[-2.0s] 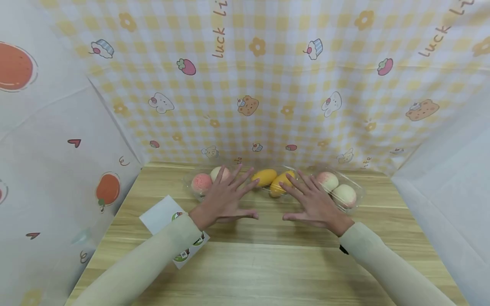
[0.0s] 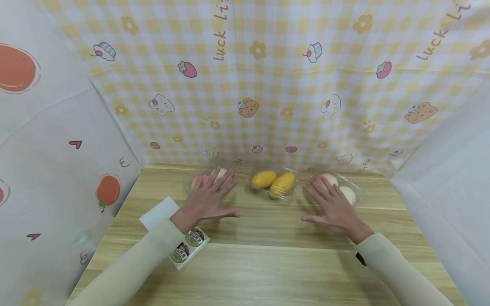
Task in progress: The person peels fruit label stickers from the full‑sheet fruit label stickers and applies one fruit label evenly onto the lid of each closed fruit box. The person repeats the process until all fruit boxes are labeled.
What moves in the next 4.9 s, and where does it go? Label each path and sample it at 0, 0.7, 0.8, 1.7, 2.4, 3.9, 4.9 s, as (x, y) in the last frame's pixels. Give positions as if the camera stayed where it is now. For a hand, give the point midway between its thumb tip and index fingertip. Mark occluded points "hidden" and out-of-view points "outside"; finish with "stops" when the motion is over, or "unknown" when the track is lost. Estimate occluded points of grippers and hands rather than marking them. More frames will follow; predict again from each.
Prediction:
clear plastic box of mangoes: (273, 183) (273, 183) (273, 183) (273, 183) (273, 183) (270, 184) (266, 191)
left hand: (235, 196) (238, 186) (239, 184) (244, 181) (245, 179) (245, 185) (241, 191)
right hand: (301, 202) (303, 191) (304, 190) (296, 190) (296, 188) (294, 189) (290, 192)

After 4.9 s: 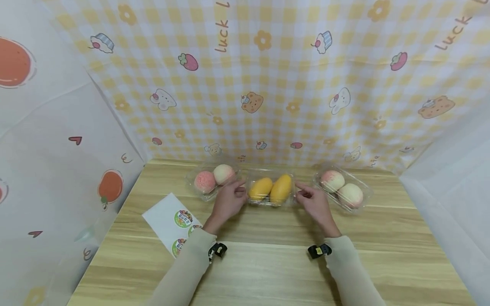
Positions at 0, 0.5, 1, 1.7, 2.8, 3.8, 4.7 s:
clear plastic box of mangoes: (270, 189) (269, 191) (269, 193) (270, 197) (269, 199) (270, 202) (270, 205)
left hand: (245, 189) (244, 193) (243, 196) (243, 199) (243, 202) (242, 206) (241, 209)
right hand: (295, 190) (294, 193) (294, 194) (295, 198) (295, 201) (295, 204) (296, 205)

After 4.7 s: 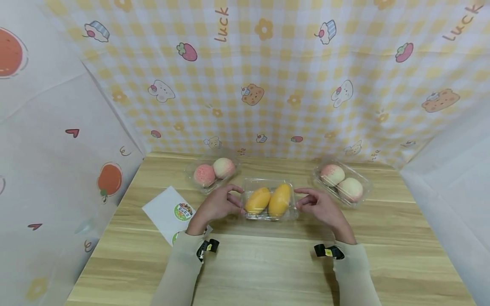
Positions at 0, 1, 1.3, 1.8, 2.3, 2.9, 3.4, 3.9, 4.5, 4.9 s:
white sheet of fruit labels: (176, 220) (176, 220) (176, 220) (176, 220) (176, 220) (176, 220) (175, 221) (176, 220) (179, 215) (181, 208)
round green fruit label sticker: (183, 212) (183, 212) (183, 212) (183, 212) (183, 212) (183, 212) (183, 212) (183, 212) (180, 204) (181, 196)
left hand: (241, 203) (241, 205) (240, 203) (225, 189) (186, 179) (161, 185) (164, 196) (164, 204) (165, 201) (166, 197)

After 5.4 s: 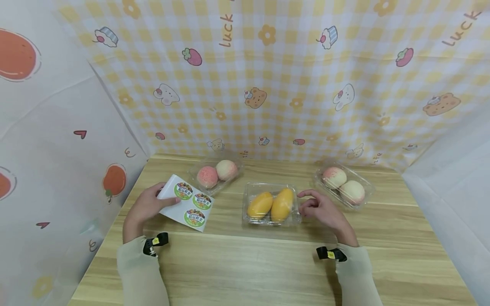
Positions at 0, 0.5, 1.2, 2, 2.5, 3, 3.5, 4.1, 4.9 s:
white sheet of fruit labels: (184, 203) (181, 201) (180, 197) (206, 194) (222, 196) (240, 201) (256, 209) (262, 212) (268, 217)
round green fruit label sticker: (183, 190) (182, 189) (186, 187) (211, 183) (228, 185) (246, 191) (263, 198) (270, 201) (276, 207)
left hand: (171, 193) (173, 192) (176, 189) (201, 187) (218, 188) (237, 194) (254, 200) (262, 204) (268, 210)

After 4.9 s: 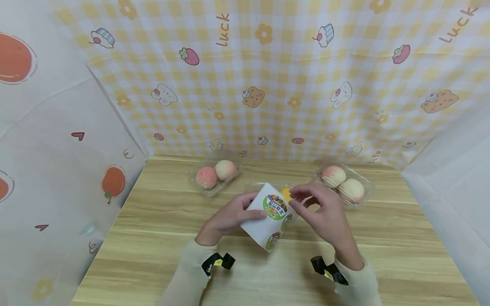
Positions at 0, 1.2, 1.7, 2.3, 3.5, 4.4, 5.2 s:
round green fruit label sticker: (275, 207) (281, 214) stops
left hand: (267, 209) (274, 217) (274, 217) (269, 212) stops
right hand: (289, 199) (275, 207) stops

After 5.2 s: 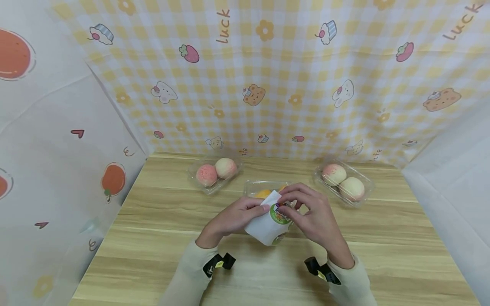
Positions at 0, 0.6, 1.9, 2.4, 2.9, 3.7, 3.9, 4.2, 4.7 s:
white sheet of fruit labels: (269, 220) (266, 221) (262, 214) (259, 211) (257, 211) (252, 208) (251, 208) (246, 208) (223, 213)
left hand: (268, 213) (267, 213) (258, 207) (255, 205) (254, 203) (249, 198) (247, 197) (242, 196) (213, 197)

